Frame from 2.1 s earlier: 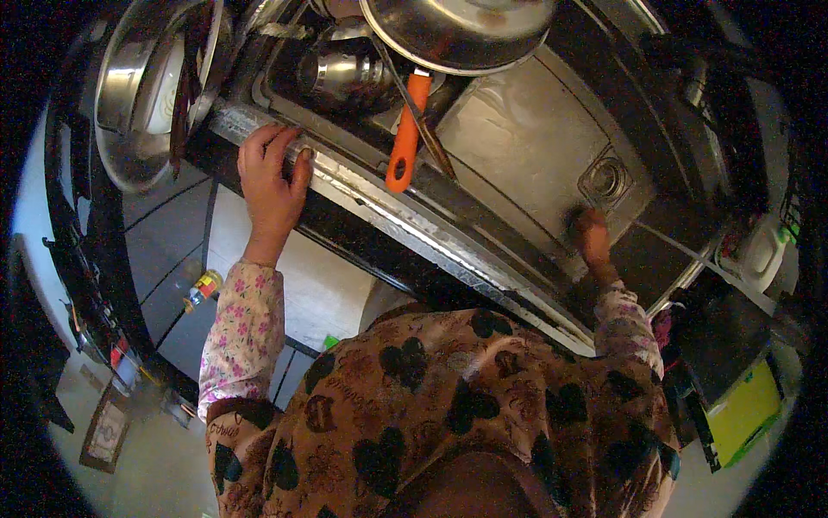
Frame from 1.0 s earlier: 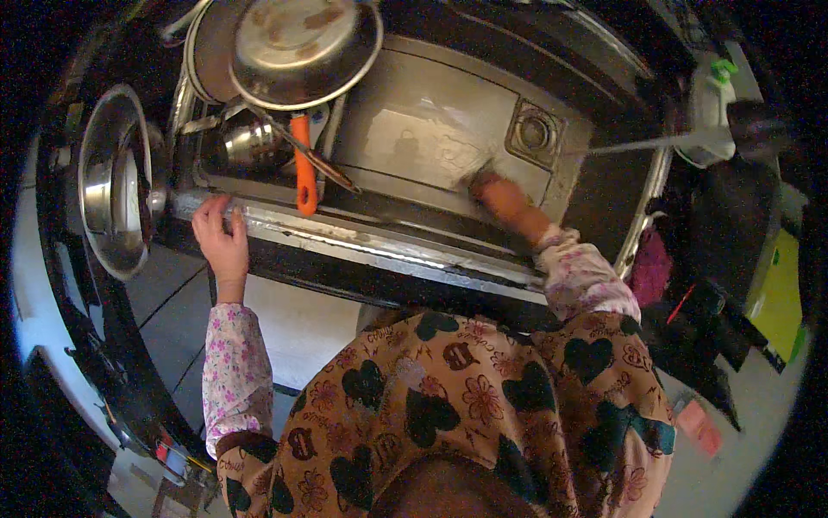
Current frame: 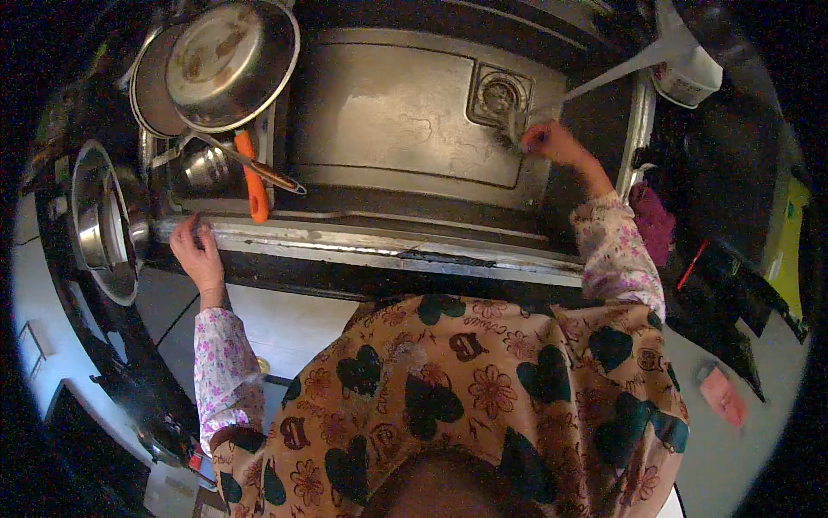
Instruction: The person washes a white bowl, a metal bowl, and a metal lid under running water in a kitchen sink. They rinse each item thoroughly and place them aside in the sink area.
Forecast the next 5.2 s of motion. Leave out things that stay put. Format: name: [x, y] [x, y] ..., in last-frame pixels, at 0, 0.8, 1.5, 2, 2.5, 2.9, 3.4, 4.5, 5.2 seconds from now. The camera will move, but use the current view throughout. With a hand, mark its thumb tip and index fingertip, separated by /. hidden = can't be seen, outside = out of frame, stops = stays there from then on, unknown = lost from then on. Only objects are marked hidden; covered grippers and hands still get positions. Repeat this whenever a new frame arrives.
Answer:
right hand: [524, 153]/[522, 148] [477, 134]/[479, 126] [506, 119]/[507, 113] [344, 162]/[337, 157] [319, 63]/[311, 45] [500, 101]/[509, 93] [544, 83]/[523, 76] [580, 57]/[558, 68] [473, 70]/[480, 63]

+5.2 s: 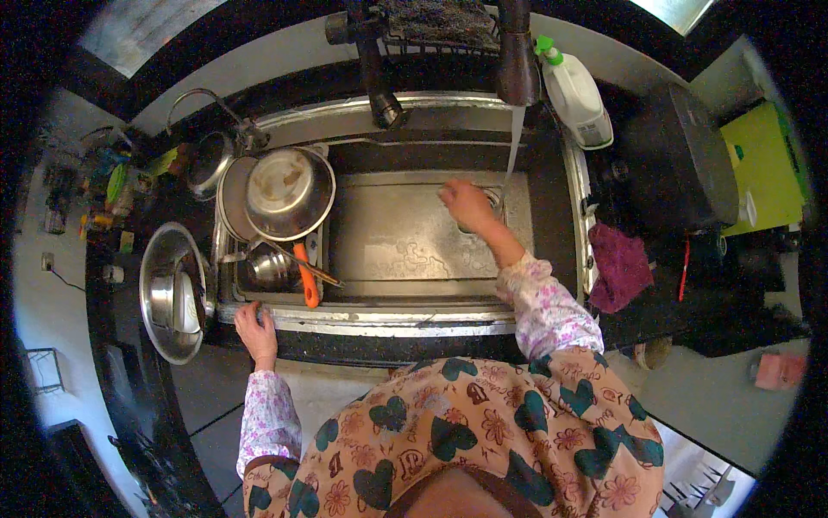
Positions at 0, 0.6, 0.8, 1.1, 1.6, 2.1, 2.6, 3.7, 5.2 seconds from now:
purple cleaning cloth: [620, 267] [620, 267] [620, 267] [620, 267] [630, 262] [653, 301] [664, 314] [592, 216] [344, 312]
left hand: [263, 314]/[255, 306] [262, 314]/[254, 307] [260, 316]/[251, 309] [259, 313]/[251, 305] [255, 313]/[247, 306] [255, 318]/[247, 308] [250, 314]/[241, 306] [255, 312]/[247, 304] [314, 372]/[314, 369]
right hand: [439, 186]/[444, 181] [433, 185]/[432, 177] [486, 153]/[479, 157] [476, 188]/[481, 186] [613, 254]/[632, 241] [643, 294]/[652, 282] [669, 314]/[676, 313] [595, 226]/[605, 206] [365, 312]/[355, 304]

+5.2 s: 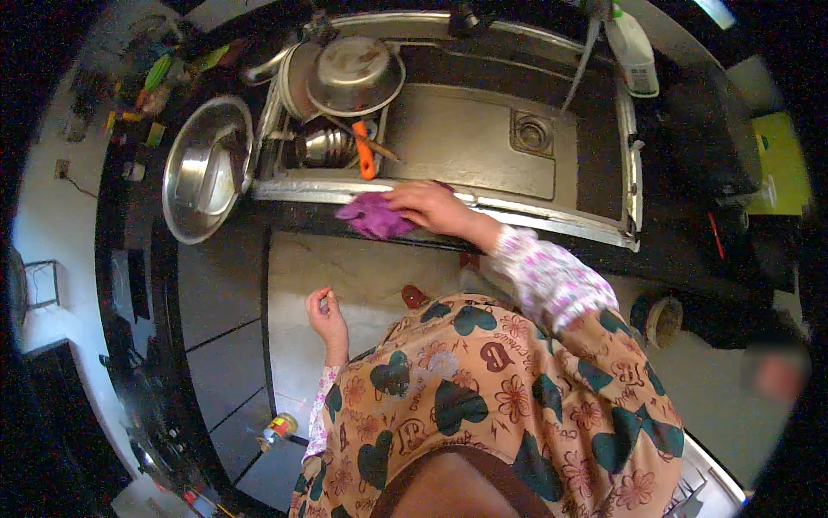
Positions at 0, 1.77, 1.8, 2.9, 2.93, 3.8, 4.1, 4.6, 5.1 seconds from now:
purple cleaning cloth: [378, 215] [556, 106] [556, 107] hidden hidden [517, 110] [537, 129] [546, 128] [567, 126]
left hand: [330, 294]/[329, 291] [564, 93]/[560, 86] [557, 93]/[553, 84] [559, 112]/[559, 108] [563, 112]/[563, 110] [538, 81]/[539, 93] [540, 121]/[544, 128] [551, 116]/[554, 117] [564, 108]/[556, 94]
right hand: [404, 216]/[393, 205] [584, 98]/[583, 92] [586, 98]/[585, 92] [554, 94]/[554, 108] [559, 93]/[559, 108] [555, 96]/[552, 97] [544, 109]/[555, 112] [556, 107]/[552, 107] [587, 111]/[582, 112]

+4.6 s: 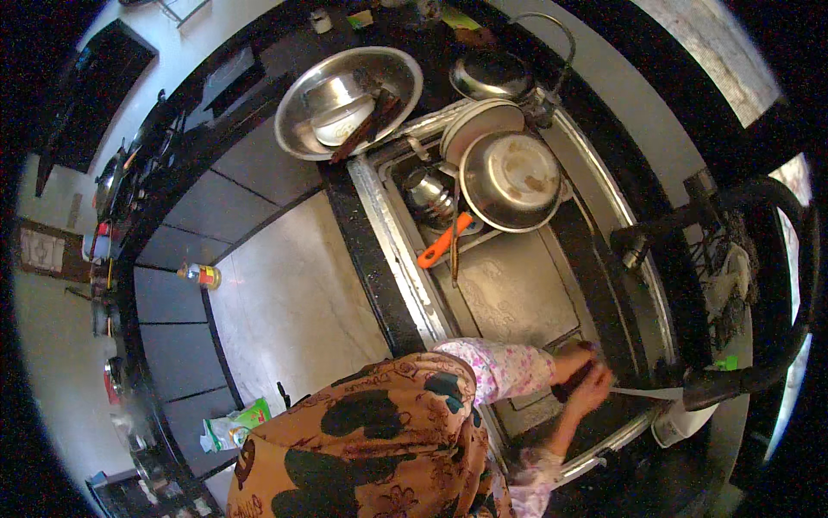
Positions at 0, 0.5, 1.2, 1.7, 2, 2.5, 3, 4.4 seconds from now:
purple cleaning cloth: [578, 369] [591, 386] [575, 393] [539, 389] [533, 370] [524, 341] [482, 354] [482, 354]
metal and glass lid with black knob: [492, 76] [492, 76] [492, 76] [492, 76] [492, 76] [492, 76] [498, 85] [578, 376]
left hand: [592, 365]/[594, 368] [602, 374]/[610, 359] [604, 400]/[607, 395] [573, 392]/[567, 387] [555, 362]/[546, 361] [513, 89]/[506, 72] [500, 67]/[496, 51] [584, 375]/[582, 353]
right hand: [599, 367]/[597, 363] [619, 390]/[617, 386] [598, 398]/[583, 370] [542, 369]/[544, 368] [497, 341]/[517, 334] [514, 347]/[531, 341] [520, 344]/[535, 335] [607, 410]/[596, 401]

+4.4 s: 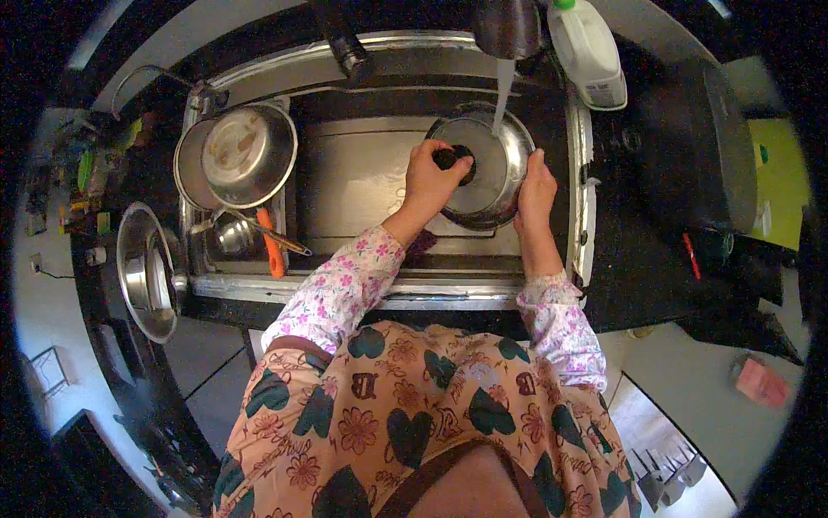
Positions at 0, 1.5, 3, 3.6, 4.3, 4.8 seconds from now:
metal and glass lid with black knob: [476, 166] [442, 150] [476, 145] [486, 152] [469, 156] [456, 144]
left hand: [467, 163]/[446, 152] [385, 144]/[405, 144] [471, 181]/[484, 155] [476, 158]/[467, 147] [428, 151]/[439, 153] [405, 139]/[425, 143]
right hand: [533, 153]/[519, 158] [483, 208]/[486, 182] [493, 137]/[486, 137] [517, 169]/[520, 161] [456, 204]/[456, 174] [460, 218]/[447, 195]

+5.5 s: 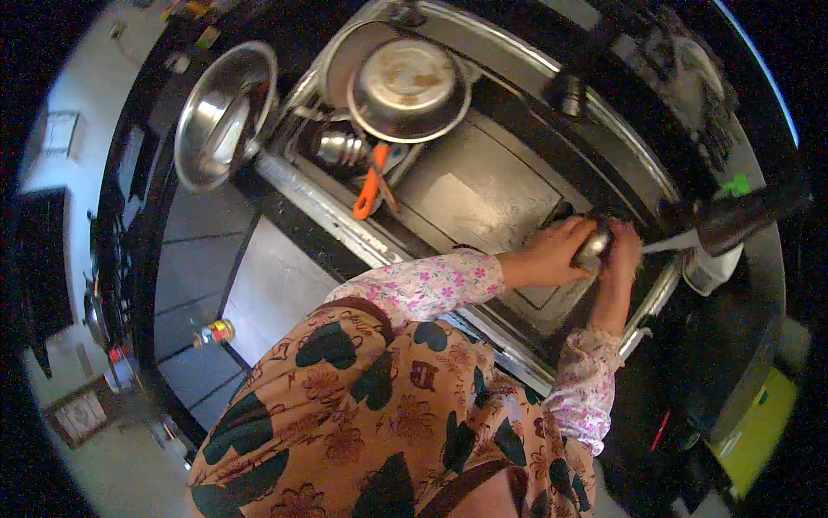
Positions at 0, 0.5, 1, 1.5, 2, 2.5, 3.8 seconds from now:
purple cleaning cloth: [480, 268] [480, 268] [480, 268] [480, 268] [470, 265] [488, 262] [514, 294]
metal and glass lid with black knob: [595, 242] [587, 238] [548, 253] [328, 136] [339, 119] stops
dark faucet handle: [572, 104] [572, 104] [572, 104] [588, 110] stops
left hand: [585, 263]/[593, 222] [540, 221]/[538, 206] [534, 210]/[533, 202] [325, 134]/[321, 120] [332, 131]/[320, 113] [416, 183]/[409, 156] [557, 297]/[543, 281]
right hand: [614, 217]/[612, 216] [639, 241]/[635, 238] [569, 286]/[576, 265] [605, 123]/[604, 130] [477, 274]/[469, 252] [500, 256]/[498, 249] [518, 301]/[515, 271]

